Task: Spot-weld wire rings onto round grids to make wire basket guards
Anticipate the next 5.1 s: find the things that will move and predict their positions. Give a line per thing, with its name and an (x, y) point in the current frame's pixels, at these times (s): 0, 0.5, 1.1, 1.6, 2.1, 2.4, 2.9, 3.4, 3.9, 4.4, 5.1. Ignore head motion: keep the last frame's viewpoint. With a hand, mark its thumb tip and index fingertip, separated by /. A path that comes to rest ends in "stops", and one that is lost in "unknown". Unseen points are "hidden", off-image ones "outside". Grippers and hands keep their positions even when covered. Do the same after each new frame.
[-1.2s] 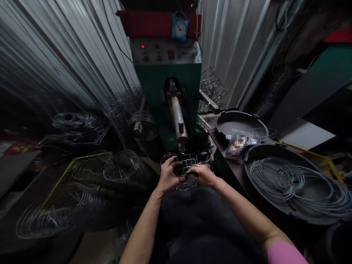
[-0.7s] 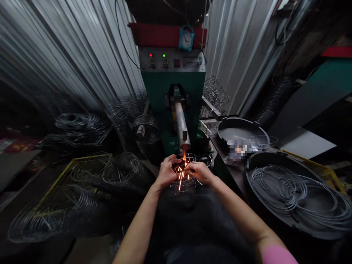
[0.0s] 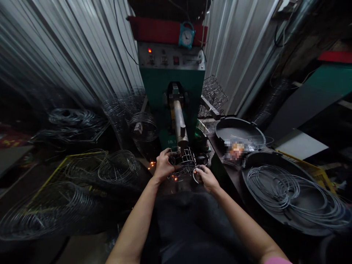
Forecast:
round wire basket guard: (181, 164) (180, 161) (176, 159) (183, 180) (186, 181) (185, 179) (183, 172) (180, 167) (180, 163) (178, 160) (179, 177)
left hand: (179, 166)/(176, 154) (179, 160)/(175, 150) (170, 169)/(158, 158) (179, 190)/(173, 169) (181, 188)/(179, 171) (180, 184)/(179, 169) (178, 173)/(178, 159) (179, 166)/(177, 154) (178, 160)/(174, 150) (174, 166)/(160, 150) (176, 186)/(162, 168)
right hand: (194, 168)/(195, 168) (202, 173)/(201, 172) (208, 203)/(204, 202) (192, 190)/(190, 183) (189, 191)/(184, 184) (190, 186)/(183, 183) (188, 174)/(181, 172) (187, 167)/(180, 165) (192, 163)/(192, 156) (212, 184)/(211, 183) (208, 192)/(206, 191)

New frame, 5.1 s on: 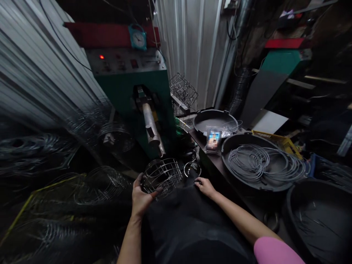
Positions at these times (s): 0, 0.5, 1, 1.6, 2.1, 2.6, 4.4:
round wire basket guard: (162, 176) (166, 180) (169, 183) (170, 184) (167, 182) (165, 173) (164, 164)
left hand: (160, 185)/(143, 172) (168, 188)/(153, 170) (169, 190)/(158, 171) (169, 191)/(159, 171) (165, 187)/(157, 168) (161, 178)/(155, 160) (163, 164)/(152, 150)
right hand: (194, 182)/(192, 182) (178, 183)/(174, 177) (175, 182)/(170, 183) (176, 191)/(169, 187) (171, 186)/(167, 186) (168, 177)/(164, 177) (188, 185)/(188, 183)

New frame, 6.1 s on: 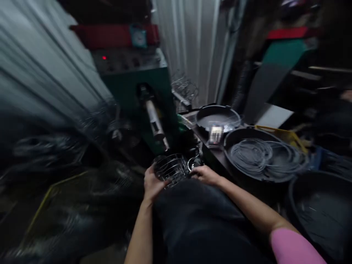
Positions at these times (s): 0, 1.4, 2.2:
round wire basket guard: (172, 169) (169, 168) (165, 160)
left hand: (169, 177)/(157, 163) (169, 175)/(160, 157) (165, 162)/(155, 148)
right hand: (192, 177)/(187, 175) (173, 172)/(169, 173) (169, 159)/(165, 159)

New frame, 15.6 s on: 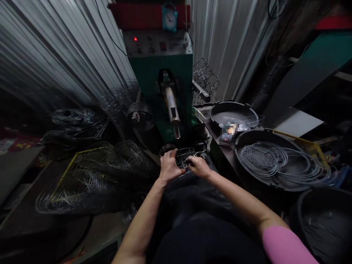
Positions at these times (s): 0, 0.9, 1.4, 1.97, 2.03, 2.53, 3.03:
round wire basket guard: (185, 161) (183, 156) (180, 151) (178, 146) (177, 146) (177, 142) (181, 148)
left hand: (184, 168)/(178, 148) (179, 160)/(177, 148) (177, 151)/(174, 140) (176, 145)/(173, 136) (176, 144)/(173, 136) (177, 139)/(170, 133) (179, 149)/(172, 136)
right hand: (189, 163)/(184, 162) (185, 160)/(181, 159) (181, 149)/(178, 150) (181, 144)/(177, 144) (181, 144)/(177, 143) (196, 153)/(194, 151) (205, 172)/(206, 172)

